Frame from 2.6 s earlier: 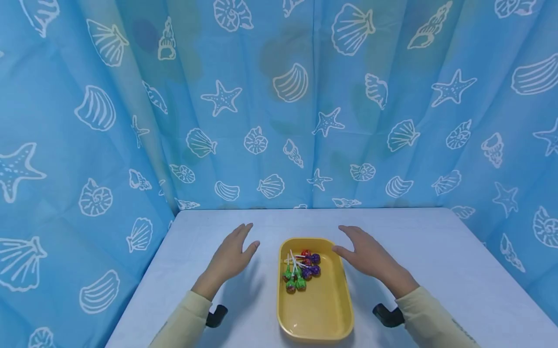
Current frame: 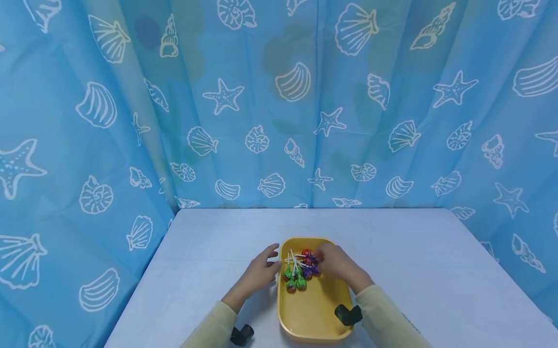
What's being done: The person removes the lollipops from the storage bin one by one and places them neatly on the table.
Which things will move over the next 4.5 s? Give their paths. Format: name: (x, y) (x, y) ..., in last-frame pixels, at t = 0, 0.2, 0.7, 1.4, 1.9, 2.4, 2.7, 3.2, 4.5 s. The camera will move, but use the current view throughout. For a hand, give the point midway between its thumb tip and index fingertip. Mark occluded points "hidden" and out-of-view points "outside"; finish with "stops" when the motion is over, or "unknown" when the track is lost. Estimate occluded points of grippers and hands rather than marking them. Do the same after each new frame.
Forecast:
purple lollipop: (314, 270) (314, 270) (313, 268) (312, 267) (310, 266) (306, 266) (306, 265) (307, 262) (330, 253)
right hand: (321, 260) (321, 260) (320, 261) (318, 260) (314, 264) (311, 266) (310, 265) (312, 262) (333, 251)

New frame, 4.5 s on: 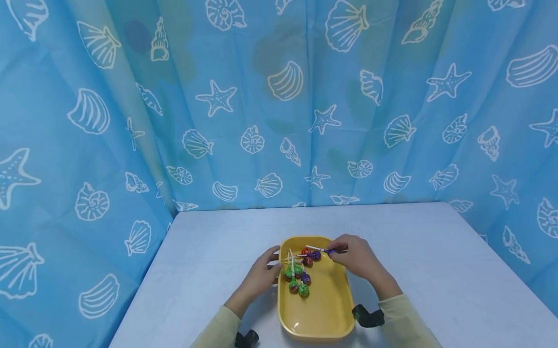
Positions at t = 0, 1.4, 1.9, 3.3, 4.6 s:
purple lollipop: (328, 251) (360, 253) (366, 259) (364, 268) (365, 269)
right hand: (331, 249) (362, 250) (367, 258) (366, 263) (351, 243)

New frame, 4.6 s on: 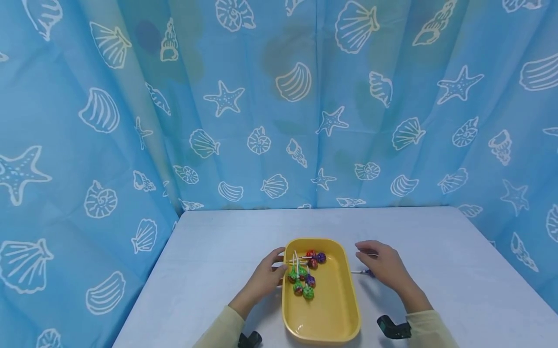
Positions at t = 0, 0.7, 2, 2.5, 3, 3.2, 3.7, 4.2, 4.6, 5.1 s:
dark red lollipop with yellow stick: (311, 264) (311, 264) (311, 264) (311, 264) (310, 264) (310, 262) (309, 257) (317, 258) (328, 256) (340, 259)
right hand: (357, 246) (340, 240) (317, 258) (316, 260) (314, 262) (314, 262) (315, 256) (324, 254) (333, 253) (344, 256)

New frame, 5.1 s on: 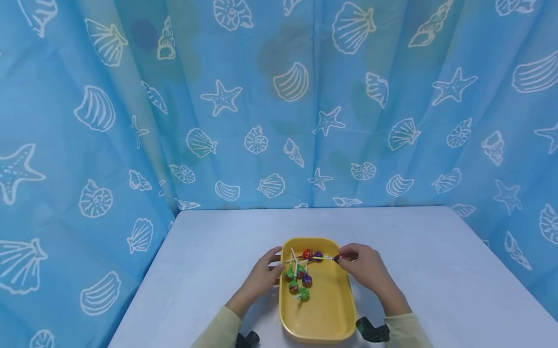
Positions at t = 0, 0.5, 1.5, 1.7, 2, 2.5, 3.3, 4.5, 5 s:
dark red lollipop with yellow stick: (337, 258) (350, 262) (378, 269) (377, 275) (374, 279) stops
right hand: (341, 255) (353, 258) (381, 266) (381, 271) (378, 275) (376, 276) (376, 271) (346, 248) (332, 245)

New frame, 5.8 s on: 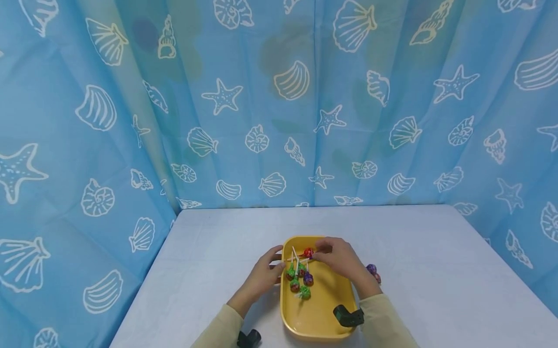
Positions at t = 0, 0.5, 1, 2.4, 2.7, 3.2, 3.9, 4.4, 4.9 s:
purple lollipop: (315, 255) (315, 255) (314, 256) (311, 257) (317, 252) (328, 250) (348, 257) (360, 263) (371, 270)
right hand: (317, 248) (317, 249) (320, 249) (313, 258) (320, 252) (331, 249) (350, 255) (361, 262) (373, 268)

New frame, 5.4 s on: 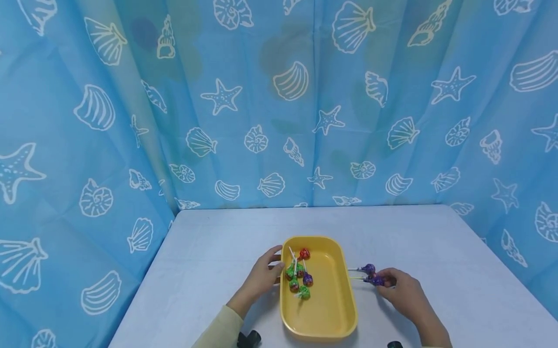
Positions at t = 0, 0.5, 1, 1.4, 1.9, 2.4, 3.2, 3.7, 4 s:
right hand: (378, 279) (377, 284) (377, 283) (377, 280) (366, 265) (348, 254) (325, 243) (312, 242) (310, 246)

